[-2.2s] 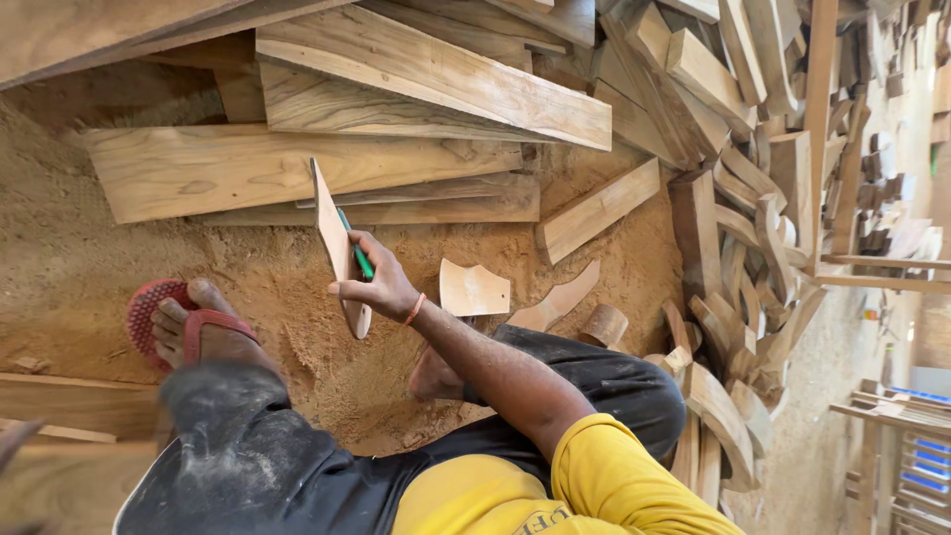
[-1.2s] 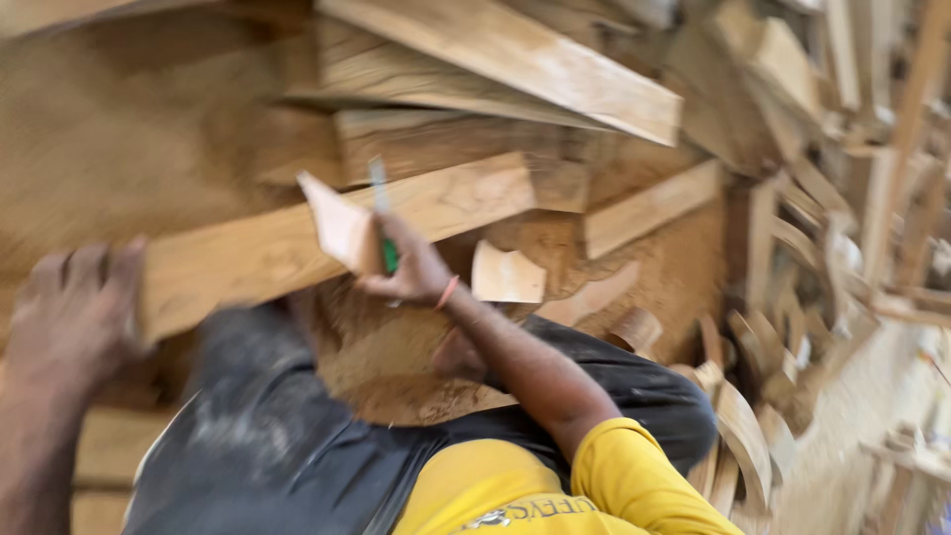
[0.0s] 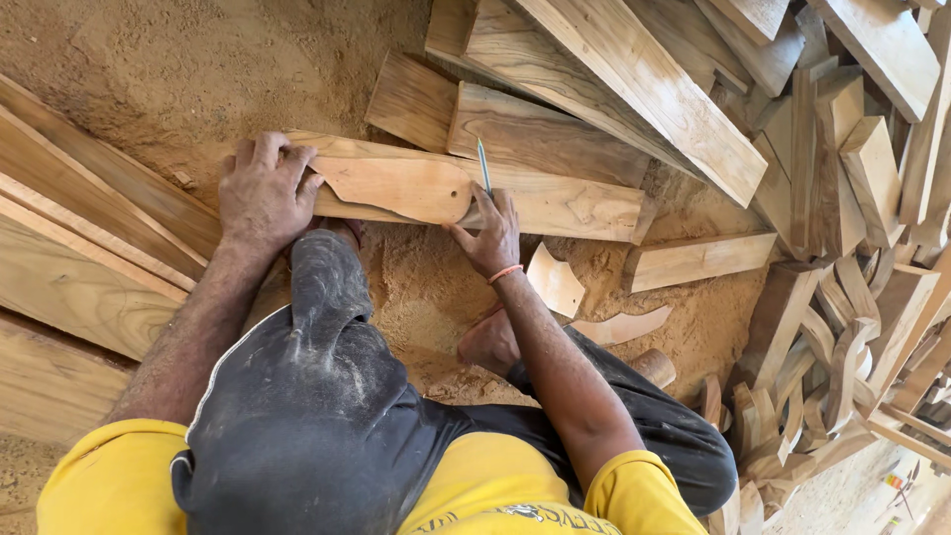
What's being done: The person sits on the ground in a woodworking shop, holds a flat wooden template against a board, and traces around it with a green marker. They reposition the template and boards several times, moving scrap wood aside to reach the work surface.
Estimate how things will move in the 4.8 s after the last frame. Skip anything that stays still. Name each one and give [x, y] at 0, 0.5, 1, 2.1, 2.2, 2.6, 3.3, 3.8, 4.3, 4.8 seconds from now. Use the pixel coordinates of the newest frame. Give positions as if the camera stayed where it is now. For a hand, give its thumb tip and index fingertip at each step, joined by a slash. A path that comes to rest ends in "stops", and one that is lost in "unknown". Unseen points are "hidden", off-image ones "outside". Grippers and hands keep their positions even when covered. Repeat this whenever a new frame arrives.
curved flat wooden template with a hole: [398, 186] [396, 183] [401, 178] [386, 179] [383, 179] [396, 181] [391, 179] [405, 174] [418, 177] [414, 176]
green marker: [484, 171] [485, 165] [478, 162] [360, 142] [381, 140] [470, 148] [450, 225] [387, 214] [364, 216] [347, 206]
left hand: [323, 186]/[307, 152] [347, 191]/[325, 142] [380, 217]/[395, 185] [381, 234]/[391, 191] [374, 230]/[396, 190] [374, 230]/[404, 189] [368, 229]/[401, 190] [372, 195]/[395, 195] [378, 183]/[399, 179] [370, 185]/[410, 179]
right hand: [446, 228]/[480, 181] [443, 227]/[477, 178] [442, 189]/[469, 143] [344, 141]/[343, 143] [364, 138]/[365, 143] [456, 143]/[456, 152] [442, 216]/[446, 223] [380, 213]/[381, 204] [348, 210]/[349, 201] [338, 215]/[331, 182]

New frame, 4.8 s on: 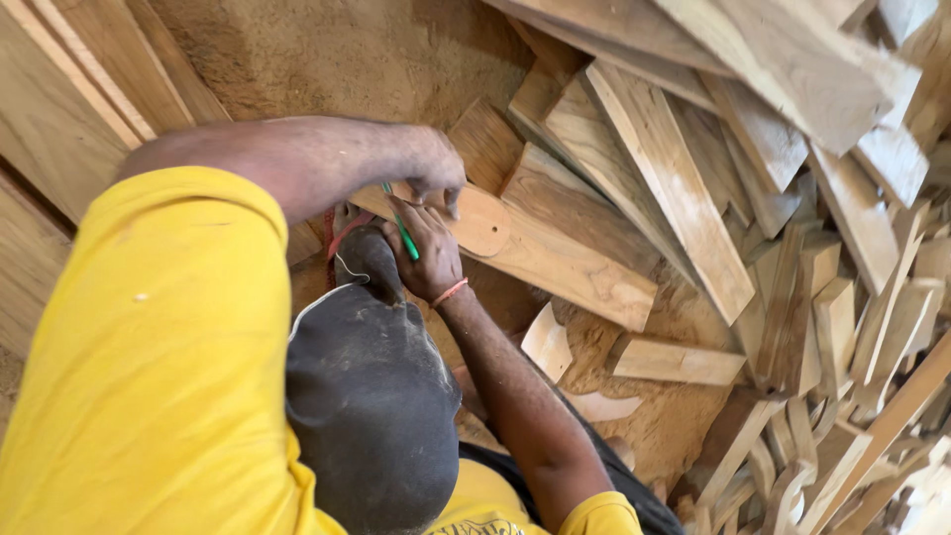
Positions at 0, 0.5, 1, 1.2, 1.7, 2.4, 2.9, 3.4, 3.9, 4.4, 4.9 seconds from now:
curved flat wooden template with a hole: [456, 214] [458, 215] [461, 216] [450, 216] [442, 252] [493, 249] [453, 232] stops
green marker: [400, 223] [387, 220] [414, 238] [475, 251] [482, 213] [535, 222] [524, 214] [540, 241] [540, 243] [543, 266] [576, 259]
long light tapered wooden board: [508, 241] [508, 241] [508, 241] [508, 241] [508, 241] [399, 192] [364, 177] [382, 180] stops
left hand: [415, 210]/[450, 215] [419, 214]/[453, 213] [414, 206]/[455, 218] [416, 232]/[467, 203] [425, 270]/[472, 216] [244, 182]/[302, 86] [343, 224]/[362, 156] [393, 220]/[386, 144] [397, 218]/[396, 152] [407, 271]/[434, 242] [437, 269]/[461, 247]
right hand: [389, 228]/[393, 198] [372, 217]/[381, 183] [404, 225]/[404, 225] [466, 249]/[465, 239] [447, 279]/[472, 231] [493, 281]/[524, 234] [464, 263]/[512, 224] [476, 275]/[524, 246] [474, 275]/[525, 247] [488, 274]/[538, 250] [541, 255]/[572, 241]

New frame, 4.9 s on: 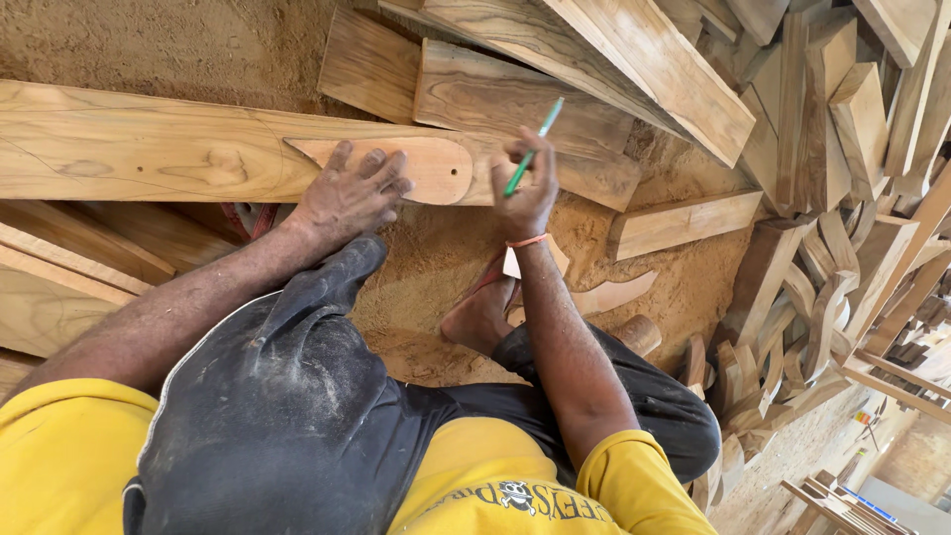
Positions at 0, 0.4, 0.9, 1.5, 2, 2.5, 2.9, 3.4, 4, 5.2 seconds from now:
green marker: [532, 149] [486, 153] [485, 153] [358, 111] [354, 114] [374, 105] [387, 109] [349, 112] [441, 118] [469, 223]
left hand: [390, 213]/[407, 180] [392, 194]/[406, 174] [395, 197]/[402, 172] [393, 195]/[392, 167] [398, 198]/[394, 171] [404, 198]/[407, 168] [400, 198]/[411, 169] [394, 197]/[399, 168] [401, 197]/[416, 167] [394, 195]/[411, 166]
right hand: [493, 158]/[521, 129] [444, 196]/[472, 142] [448, 181]/[473, 138] [344, 108]/[333, 106] [338, 111]/[331, 108] [357, 100]/[345, 96] [359, 96]/[350, 95] [330, 108]/[326, 107] [424, 112]/[428, 127] [462, 208]/[465, 205]

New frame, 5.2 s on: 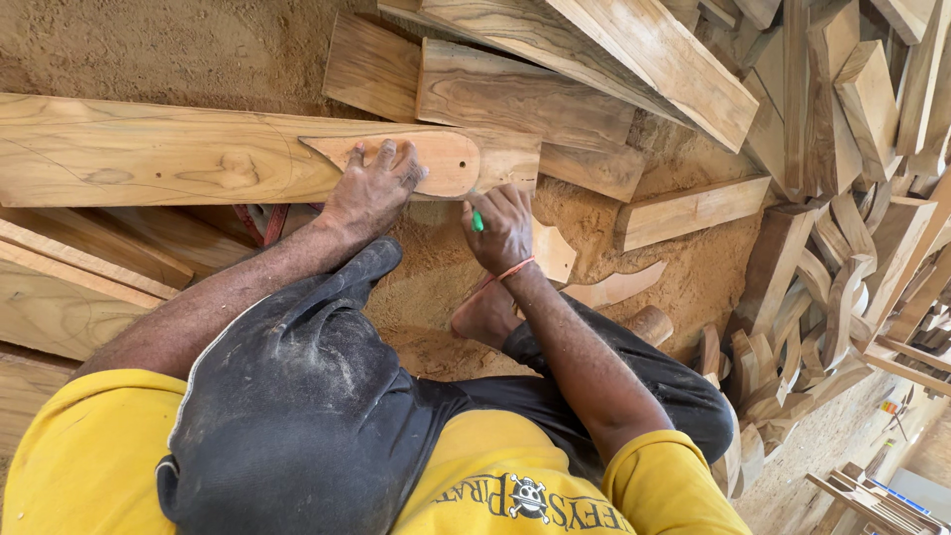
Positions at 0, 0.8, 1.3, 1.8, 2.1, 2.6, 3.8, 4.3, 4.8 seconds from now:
curved flat wooden template with a hole: [401, 160] [403, 158] [404, 158] [406, 157] [411, 156] [413, 158] [413, 159] [406, 196] [434, 197]
green marker: [475, 218] [415, 223] [396, 219] [359, 218] [355, 204] [340, 204] [430, 227] [448, 185] [480, 190]
left hand: [401, 194]/[417, 164] [379, 185]/[410, 170] [381, 177]/[414, 178] [379, 180]/[410, 178] [381, 174]/[413, 170] [386, 168]/[412, 162] [379, 173]/[421, 164] [402, 216]/[410, 202] [392, 230]/[381, 180]
right hand: [468, 204]/[471, 201] [396, 209]/[401, 202] [377, 210]/[380, 201] [349, 220]/[346, 202] [338, 209]/[329, 180] [316, 186]/[318, 161] [422, 211]/[410, 214] [420, 222]/[433, 178] [478, 220]/[480, 218]

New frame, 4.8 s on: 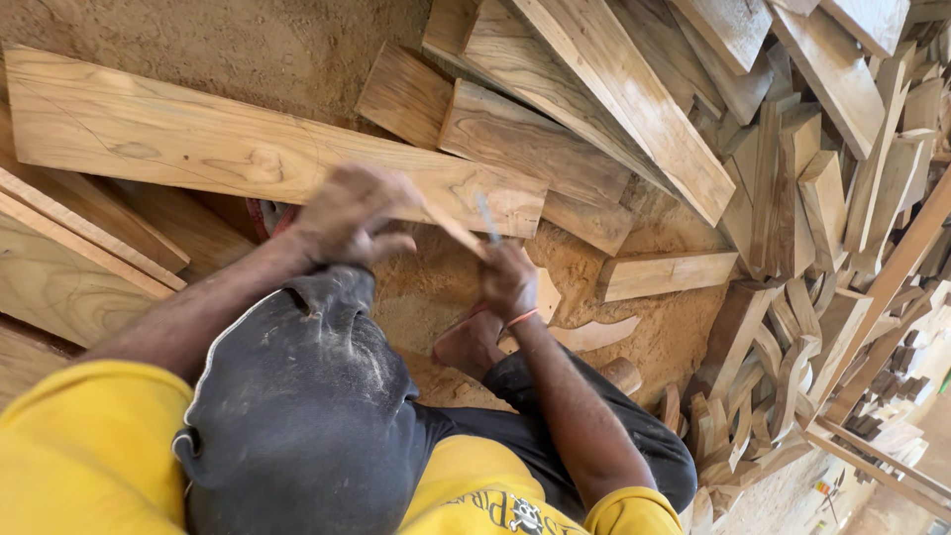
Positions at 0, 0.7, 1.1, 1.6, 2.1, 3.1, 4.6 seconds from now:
curved flat wooden template with a hole: [449, 226] [543, 203] [548, 197] [416, 153] [368, 174] [540, 204] [415, 142]
green marker: [489, 226] hidden hidden hidden hidden [565, 214] [496, 137]
long light tapered wooden board: [279, 153] [286, 152] [279, 145] [158, 128] [159, 232] [157, 176] [157, 176]
shorter dark-grained wooden board: [536, 144] [536, 144] [536, 144] [536, 144] [536, 144] [487, 146] [423, 133]
left hand: [407, 250]/[406, 202] [354, 218]/[367, 131] [356, 217]/[396, 141] [37, 128]/[79, 2] [204, 245]/[167, 156] [445, 196]/[466, 124] [362, 141]/[351, 94]
right hand: [483, 253]/[486, 252] [552, 211]/[546, 235] [564, 199]/[553, 189] [442, 189]/[424, 177] [397, 217]/[379, 213] [540, 232]/[529, 237] [446, 168]/[486, 132]

